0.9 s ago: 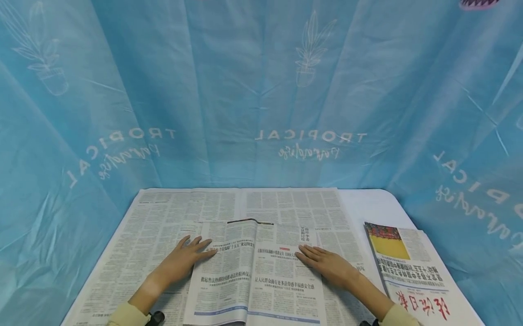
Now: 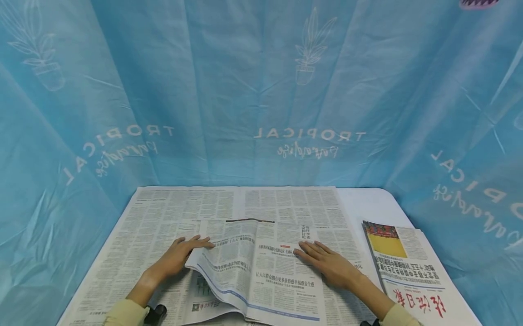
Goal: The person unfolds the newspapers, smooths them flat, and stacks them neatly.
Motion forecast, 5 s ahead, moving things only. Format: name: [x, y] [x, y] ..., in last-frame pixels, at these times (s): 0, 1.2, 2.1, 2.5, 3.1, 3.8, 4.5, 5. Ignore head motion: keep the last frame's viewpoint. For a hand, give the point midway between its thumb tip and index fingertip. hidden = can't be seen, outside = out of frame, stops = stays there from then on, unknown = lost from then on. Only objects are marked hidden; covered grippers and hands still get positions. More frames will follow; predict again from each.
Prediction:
newspaper: [252, 270] [256, 268] [255, 248] stops
left hand: [208, 250] [201, 237] [194, 221] [197, 226] [201, 235] [200, 236] [199, 241] [199, 244]
right hand: [308, 258] [305, 251] [314, 223] [311, 223] [311, 243] [311, 245] [316, 251] [314, 250]

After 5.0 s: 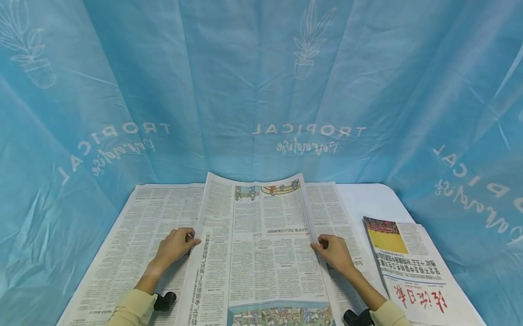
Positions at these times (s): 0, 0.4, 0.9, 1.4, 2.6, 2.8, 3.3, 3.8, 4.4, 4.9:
left hand: [198, 243] [196, 245] [205, 235] [275, 240] [306, 227] [307, 227] [304, 226] [297, 229] [280, 228] [265, 227]
right hand: [315, 248] [316, 249] [326, 267] [324, 268] [319, 268] [315, 266] [316, 267] [317, 254] stops

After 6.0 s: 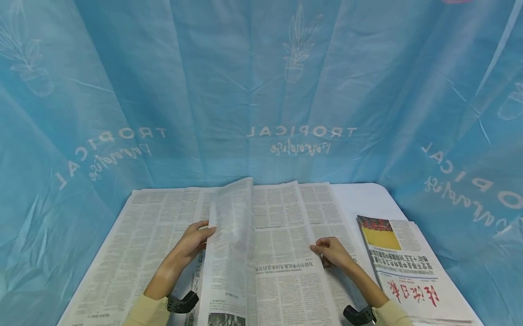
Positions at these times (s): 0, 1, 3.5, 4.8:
newspaper: [253, 253] [252, 250] [234, 251] [233, 257]
left hand: [216, 226] [194, 248] [112, 249] [103, 251]
right hand: [313, 251] [319, 248] [353, 241] [356, 238]

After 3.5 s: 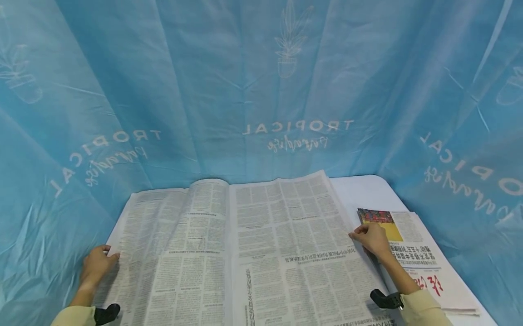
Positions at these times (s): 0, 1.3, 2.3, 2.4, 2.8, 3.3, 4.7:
newspaper: [234, 251] [228, 254] [210, 256] stops
newspaper: [407, 256] [407, 256] [407, 256] [407, 256] [407, 256] [410, 257] [360, 253]
left hand: [112, 254] [103, 256] [108, 252] [117, 247] [187, 242] [225, 244] [255, 252]
right hand: [354, 236] [357, 232] [366, 238] [374, 243] [383, 261] [386, 265] [338, 261]

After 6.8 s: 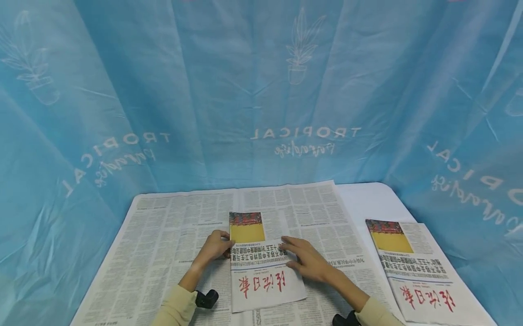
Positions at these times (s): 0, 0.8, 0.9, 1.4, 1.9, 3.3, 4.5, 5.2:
newspaper: [263, 256] [264, 256] [264, 256] [265, 256] [263, 254] [250, 263] [252, 271] [252, 273]
left hand: [232, 240] [239, 216] [239, 217] [239, 219] [236, 217] [215, 239] [199, 239] [195, 240]

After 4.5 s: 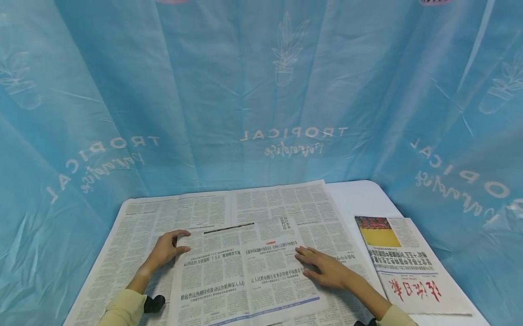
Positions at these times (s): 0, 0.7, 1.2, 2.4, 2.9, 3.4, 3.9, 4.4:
right hand: [299, 264] [299, 243] [298, 246] [298, 247] [296, 247] [297, 242] [297, 243] [300, 239]

